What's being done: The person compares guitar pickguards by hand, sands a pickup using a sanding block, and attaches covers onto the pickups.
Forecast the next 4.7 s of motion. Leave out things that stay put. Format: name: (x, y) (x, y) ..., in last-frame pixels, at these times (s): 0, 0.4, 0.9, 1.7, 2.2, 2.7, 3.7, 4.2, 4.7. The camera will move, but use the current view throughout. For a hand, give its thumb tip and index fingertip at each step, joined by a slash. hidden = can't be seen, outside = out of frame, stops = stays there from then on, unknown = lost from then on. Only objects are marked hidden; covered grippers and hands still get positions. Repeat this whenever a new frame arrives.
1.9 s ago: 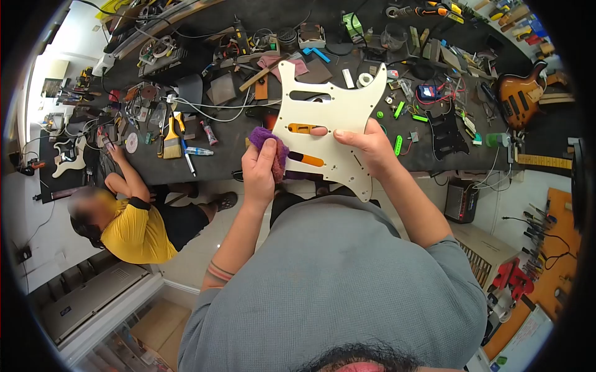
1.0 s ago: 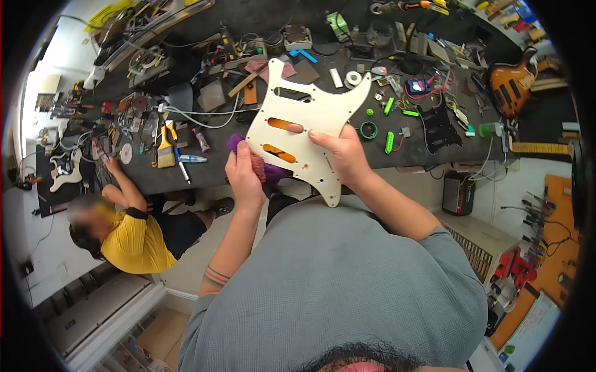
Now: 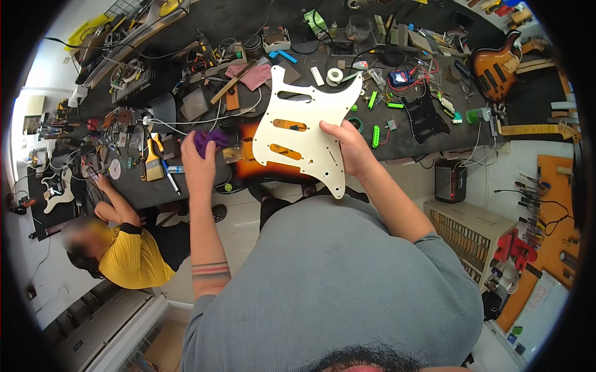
white pickguard: (303, 127) (258, 157) (250, 163) (264, 168) (302, 152) (367, 151) (368, 171) (363, 170) (361, 168)
purple cloth: (211, 140) (200, 145) stops
left hand: (210, 142)/(194, 132) (216, 144)/(250, 135) (231, 170)/(235, 153) (249, 174)/(249, 159) (261, 172)/(267, 158) (244, 188)/(227, 169) (248, 191)/(226, 162) stops
right hand: (322, 122)/(311, 120) (274, 175)/(253, 154) (306, 152)/(297, 135) (302, 151)/(298, 148) (333, 134)/(326, 133) (355, 137)/(351, 146) (338, 153)/(334, 146) (332, 151)/(334, 148) (331, 151)/(329, 139)

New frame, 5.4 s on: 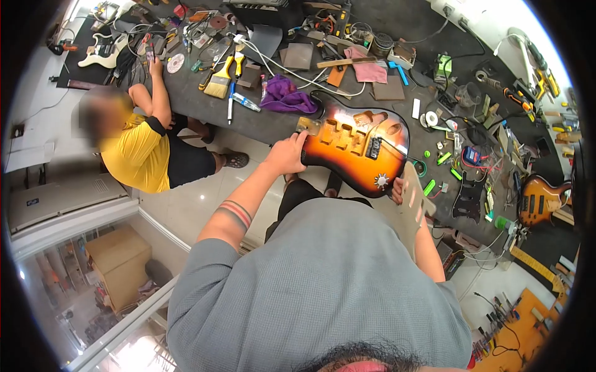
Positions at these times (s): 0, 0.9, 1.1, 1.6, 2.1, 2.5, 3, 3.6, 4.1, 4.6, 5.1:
white pickguard: (412, 205) (419, 217) (427, 204) (431, 157) (279, 190) (199, 253) (181, 276) (173, 286) (172, 291) (176, 294) (274, 355)
sunburst guitar body with sun sticker: (356, 144) (347, 156) (325, 163) (289, 201) (226, 296) (215, 324) (208, 325) (204, 329) (205, 330) (213, 342) (222, 352)
left hand: (303, 166)/(306, 134) (294, 183)/(289, 147) (286, 193)/(279, 157) (285, 234)/(253, 212) (275, 295)/(246, 299) (262, 317)/(248, 327) (247, 313)/(243, 325) (235, 315)/(237, 328) (234, 314)/(236, 328) (233, 318)/(236, 337) (286, 357)/(282, 351)
right hand: (401, 178)/(400, 190) (407, 186)/(397, 180) (407, 180)/(394, 170) (383, 156)/(366, 139) (242, 222)/(234, 198) (202, 272)/(196, 268) (187, 288)/(187, 285) (181, 296)/(183, 294) (180, 301)/(184, 300) (177, 304)/(182, 300) (261, 356)/(263, 351)

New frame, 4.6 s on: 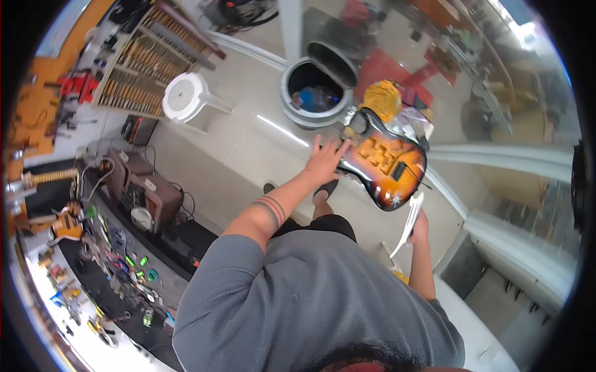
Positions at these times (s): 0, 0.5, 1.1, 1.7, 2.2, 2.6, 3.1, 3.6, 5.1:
white pickguard: (409, 223) (263, 148) (141, 181) (149, 196) (162, 246) (168, 266) (199, 299) (197, 304) (193, 297)
sunburst guitar body with sun sticker: (384, 161) (357, 175) hidden hidden hidden hidden hidden hidden hidden
white plastic stool: (185, 98) (185, 98) (185, 98) (191, 97) (186, 103) (167, 146) (194, 208) (220, 224) hidden
left hand: (338, 177)/(348, 140) (227, 178)/(241, 172) (145, 203)/(148, 195) (156, 203)/(155, 203) (171, 248)/(170, 247) (180, 269)/(179, 267) (214, 306)/(214, 306) (212, 303)/(209, 311) (210, 299)/(210, 304)
right hand: (420, 204)/(411, 205) (295, 131)/(294, 135) (175, 131)/(182, 127) (190, 98)/(194, 87) (186, 104)/(189, 100) (169, 149)/(172, 140) (197, 210)/(197, 201) (224, 228)/(221, 220) (130, 259)/(124, 258)

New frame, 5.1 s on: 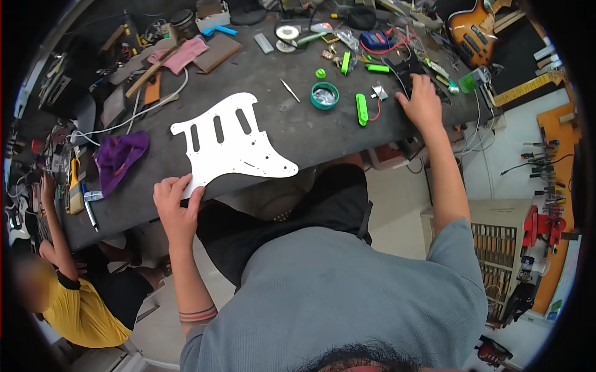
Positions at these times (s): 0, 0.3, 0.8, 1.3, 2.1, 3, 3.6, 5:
white pickguard: (228, 144) (227, 146) (223, 147) (187, 171) (145, 210) (160, 166) (163, 167) (180, 157)
black pickguard: (416, 76) (430, 70) (442, 57) (259, 109) (251, 136) (250, 131) (251, 134) (266, 130)
left hand: (200, 191)/(189, 179) (201, 193)/(189, 181) (194, 193)/(182, 183) (165, 208)/(151, 202) (128, 251)/(126, 249) (141, 215)/(137, 203) (145, 217)/(140, 207) (156, 206)/(148, 196)
right hand: (402, 86)/(413, 81) (417, 81)/(424, 84) (480, 58)/(470, 59) (256, 66)/(261, 72) (217, 99)/(218, 101) (299, 163)/(300, 140) (302, 163)/(306, 146) (316, 165)/(319, 146)

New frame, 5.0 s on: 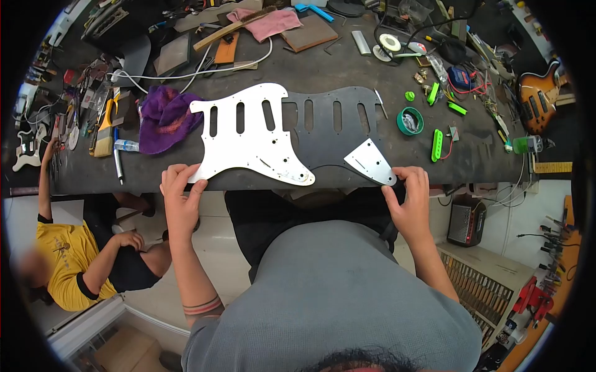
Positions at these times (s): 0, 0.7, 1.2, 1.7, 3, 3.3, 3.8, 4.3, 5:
white pickguard: (247, 135) (246, 137) (244, 137) (219, 128) (186, 120) (174, 111) (178, 99) (182, 101) (183, 97)
black pickguard: (337, 130) (337, 131) (339, 129) (330, 101) (315, 72) (308, 59) (310, 52) (306, 54) (311, 53)
left hand: (206, 181)/(198, 167) (199, 188)/(192, 174) (200, 187)/(192, 176) (170, 174)/(170, 165) (216, 138)/(209, 115) (198, 130)/(190, 105) (201, 115)/(192, 99) (208, 120)/(203, 102) (212, 116)/(205, 99)
right hand: (387, 188)/(397, 172) (389, 189)/(399, 170) (390, 184)/(400, 172) (399, 130)/(386, 120) (320, 107)/(316, 100) (310, 91)/(309, 89) (307, 87)/(310, 89) (305, 87)/(306, 86) (309, 89)/(311, 88)

